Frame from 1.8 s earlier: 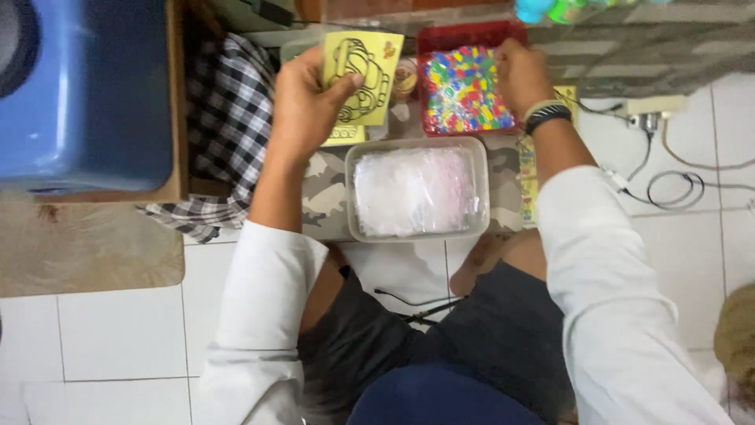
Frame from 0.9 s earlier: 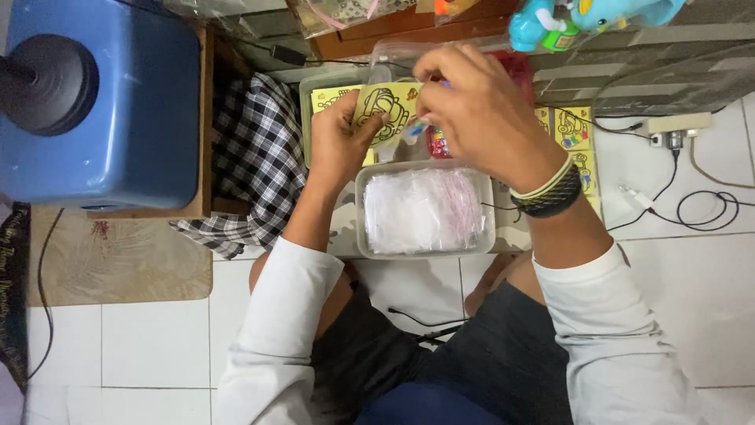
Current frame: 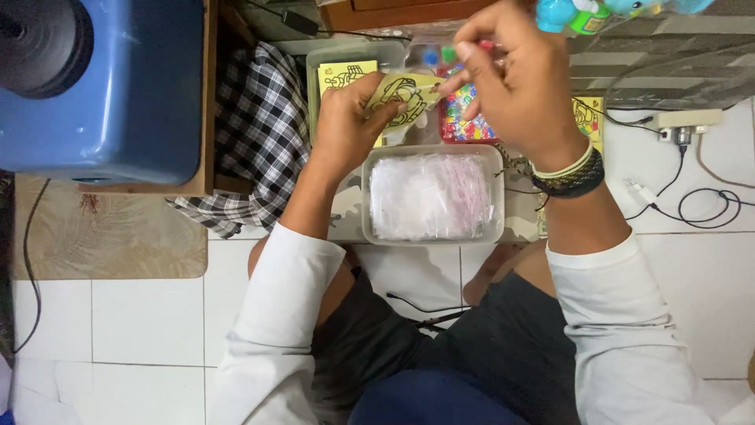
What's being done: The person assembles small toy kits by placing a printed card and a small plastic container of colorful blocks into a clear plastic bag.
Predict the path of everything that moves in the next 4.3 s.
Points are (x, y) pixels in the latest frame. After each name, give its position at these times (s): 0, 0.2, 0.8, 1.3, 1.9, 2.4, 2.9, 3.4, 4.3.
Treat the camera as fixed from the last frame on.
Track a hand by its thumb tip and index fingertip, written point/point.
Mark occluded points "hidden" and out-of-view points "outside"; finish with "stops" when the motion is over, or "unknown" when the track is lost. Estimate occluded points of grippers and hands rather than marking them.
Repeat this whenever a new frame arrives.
yellow car picture card: (401, 102) (409, 107) (395, 85) (353, 73) (338, 78) (338, 75) (338, 76) (355, 79) (400, 104)
clear plastic bag: (407, 90) (415, 96) (396, 73) (354, 65) (339, 75) (338, 72) (338, 73) (357, 67) (404, 85)
small packet of colorful blocks: (446, 56) (425, 95) (398, 112) (367, 96) (350, 100) (350, 97) (350, 95) (362, 102) (404, 128)
thin wooden stick: hidden hidden hidden hidden hidden (418, 85) (419, 81) (420, 75) (423, 54)
left hand: (402, 109)/(396, 90) (407, 117)/(403, 101) (389, 93)/(389, 68) (352, 76)/(346, 68) (338, 80)/(329, 62) (338, 78)/(330, 65) (338, 77)/(329, 67) (351, 83)/(347, 67) (401, 111)/(400, 102)
right hand: (460, 51)/(462, 45) (442, 84)/(434, 74) (472, 24)/(465, 20) (423, 82)/(426, 80) (430, 69)/(433, 72) (426, 74)/(433, 76) (429, 69)/(428, 69) (471, 24)/(469, 17) (442, 30)/(438, 26)

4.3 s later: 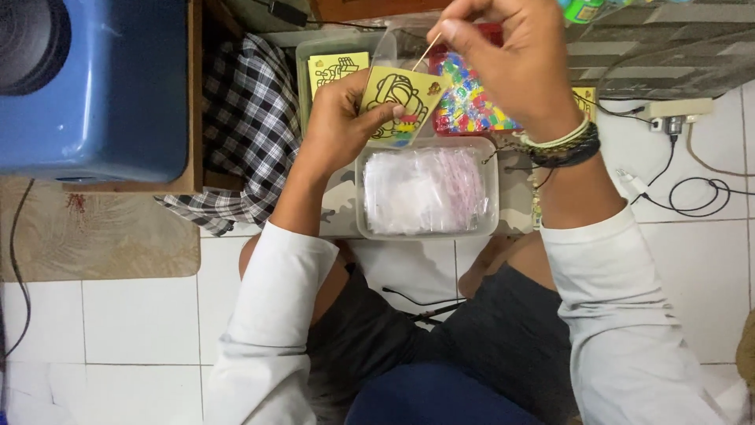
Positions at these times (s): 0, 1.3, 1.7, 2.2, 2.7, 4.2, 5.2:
yellow car picture card: (400, 104) (405, 108) (402, 104) (398, 102) (398, 97) (405, 100) (392, 88)
small packet of colorful blocks: (405, 129) (418, 132) (414, 124) (409, 114) (410, 108) (419, 121) (405, 105)
thin wooden stick: (426, 53) (433, 100) hidden hidden hidden hidden hidden
left hand: (401, 111)/(400, 102) (407, 114)/(405, 100) (402, 99)/(400, 70) (386, 79)/(389, 65) (377, 73)/(380, 71) (395, 94)/(398, 64) (375, 78)/(371, 49)
right hand: (445, 29)/(441, 25) (429, 77)/(429, 64) (428, 79)/(431, 76) (425, 70)/(425, 65) (431, 63)/(433, 63) (448, 39)/(440, 57) (422, 67)/(422, 41)

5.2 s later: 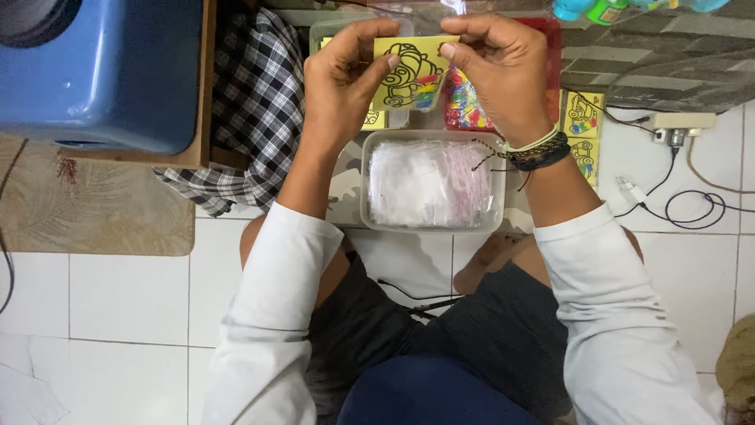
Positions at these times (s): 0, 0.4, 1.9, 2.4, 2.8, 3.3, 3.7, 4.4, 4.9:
yellow car picture card: (412, 73) (411, 75) (463, 66) (635, 102) (636, 154) (574, 161) (569, 157) stops
clear plastic bag: (413, 68) (411, 72) (461, 66) (635, 102) (636, 154) (574, 161) (569, 157) stops
small packet of colorful blocks: (426, 91) (424, 93) (490, 88) (608, 141) (650, 160) (583, 170) (575, 168) stops
clear plastic bag: hidden hidden hidden hidden hidden hidden hidden (402, 174) (411, 144)
left hand: (396, 61)/(394, 29) (391, 63)/(388, 39) (414, 50)/(412, 42) (454, 70)/(451, 49) (396, 101)/(397, 83) (391, 157)/(396, 139) (386, 203)/(395, 171) (390, 177)/(389, 177) (399, 155)/(405, 148)
right hand: (444, 53)/(447, 25) (449, 54)/(448, 41) (484, 63)/(489, 48) (606, 111)/(612, 106) (611, 167)/(617, 164) (571, 167)/(576, 163) (576, 151)/(576, 148) (452, 156)/(451, 139) (439, 139)/(444, 99)

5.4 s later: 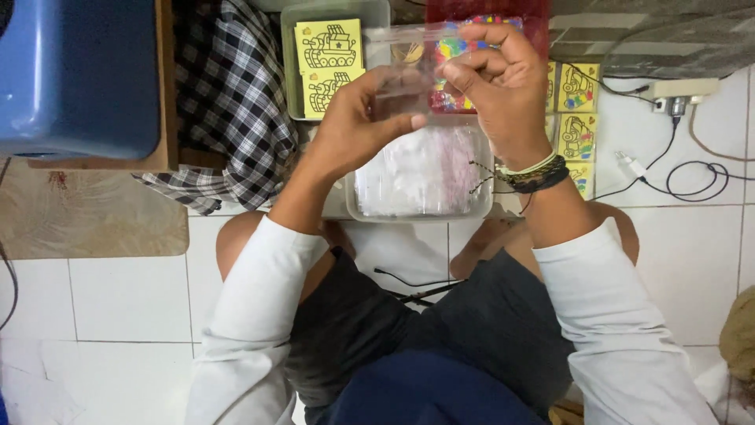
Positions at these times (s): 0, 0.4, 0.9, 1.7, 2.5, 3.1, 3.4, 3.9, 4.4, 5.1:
clear plastic bag: (419, 68) (419, 69) (417, 76) (276, 41) (248, 39) (339, 66) (403, 81) (403, 94) (399, 102) (416, 69)
yellow tank picture card: (329, 91) (329, 91) (329, 91) (329, 91) (327, 90) (465, 13) outside (462, 40) (444, 52) (412, 80)
left hand: (421, 126)/(421, 78) (411, 96)/(415, 91) (413, 102)/(411, 99) (282, 43)/(281, 31) (255, 42)/(246, 30) (330, 65)/(324, 60) (389, 91)/(384, 82) (406, 104)/(402, 94) (398, 110)/(383, 112) (403, 91)/(398, 94)
right hand: (452, 74)/(466, 37) (442, 95)/(450, 51) (425, 116)/(422, 73) (390, 67)/(383, 51) (350, 87)/(350, 71) (494, 1)/outside outside (482, 11)/(490, 11) (478, 27)/(462, 17) (421, 51)/(428, 50)

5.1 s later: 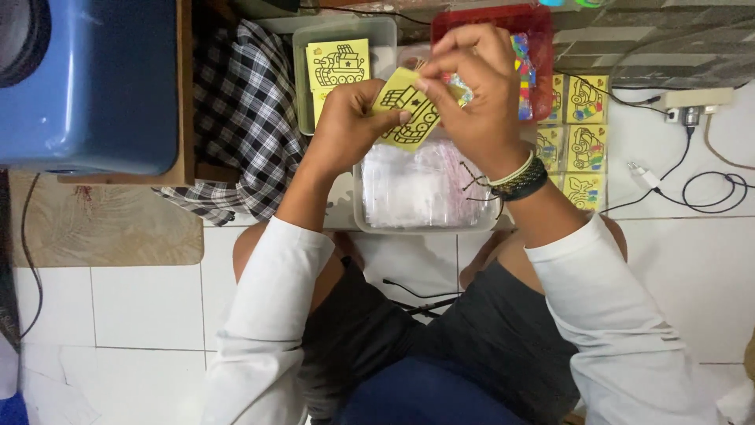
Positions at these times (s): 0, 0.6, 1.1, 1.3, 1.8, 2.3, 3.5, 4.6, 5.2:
clear plastic bag: (415, 97) (415, 89) (385, 82) (378, 82) (372, 80) (382, 73) (405, 78) (310, 52) (300, 33)
yellow tank picture card: (410, 109) (406, 112) (379, 95) (373, 96) (363, 89) (371, 91) (397, 98) (287, 59) (265, 54)
small packet of colorful blocks: hidden hidden hidden hidden hidden (440, 70) (411, 81) (327, 67) (318, 62)
left hand: (404, 116)/(399, 120) (402, 118)/(408, 90) (370, 99)/(366, 93) (363, 100)/(359, 94) (358, 92)/(357, 74) (370, 93)/(365, 78) (399, 103)/(388, 100) (305, 69)/(299, 58) (297, 64)/(290, 48)
right hand: (419, 82)/(426, 81) (437, 78)/(440, 73) (509, 74)/(502, 66) (500, 99)/(490, 63) (534, 56)/(523, 52) (458, 68)/(442, 56) (422, 48)/(419, 34) (417, 65)/(428, 57) (418, 60)/(418, 63)

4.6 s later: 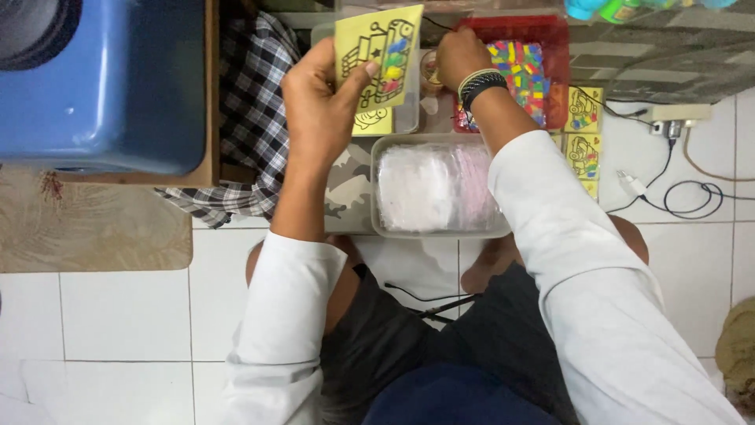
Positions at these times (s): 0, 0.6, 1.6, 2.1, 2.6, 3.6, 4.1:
clear plastic bag: (377, 50) (371, 28) (385, 13) (369, 11) (395, 17) (458, 55) (449, 58)
yellow tank picture card: (376, 58) (370, 51) (384, 49) (377, 46) (391, 52) (441, 87) (434, 87)
small packet of colorful blocks: (394, 66) (386, 60) (402, 59) (400, 52) (408, 59) (460, 98) (453, 101)
thin wooden stick: hidden hidden hidden hidden (493, 31) (468, 55) hidden
left hand: (370, 67)/(365, 55) (362, 61)/(357, 43) (386, 56)/(375, 43) (378, 52)/(369, 42) (384, 61)/(379, 44) (435, 95)/(435, 78) (433, 92)/(431, 67)
right hand: (440, 66)/(451, 58) (445, 61)/(443, 64) (443, 66)/(449, 62) (448, 52)/(451, 54) (509, 2)/outside (477, 34)/(485, 21) (474, 51)/(471, 35)

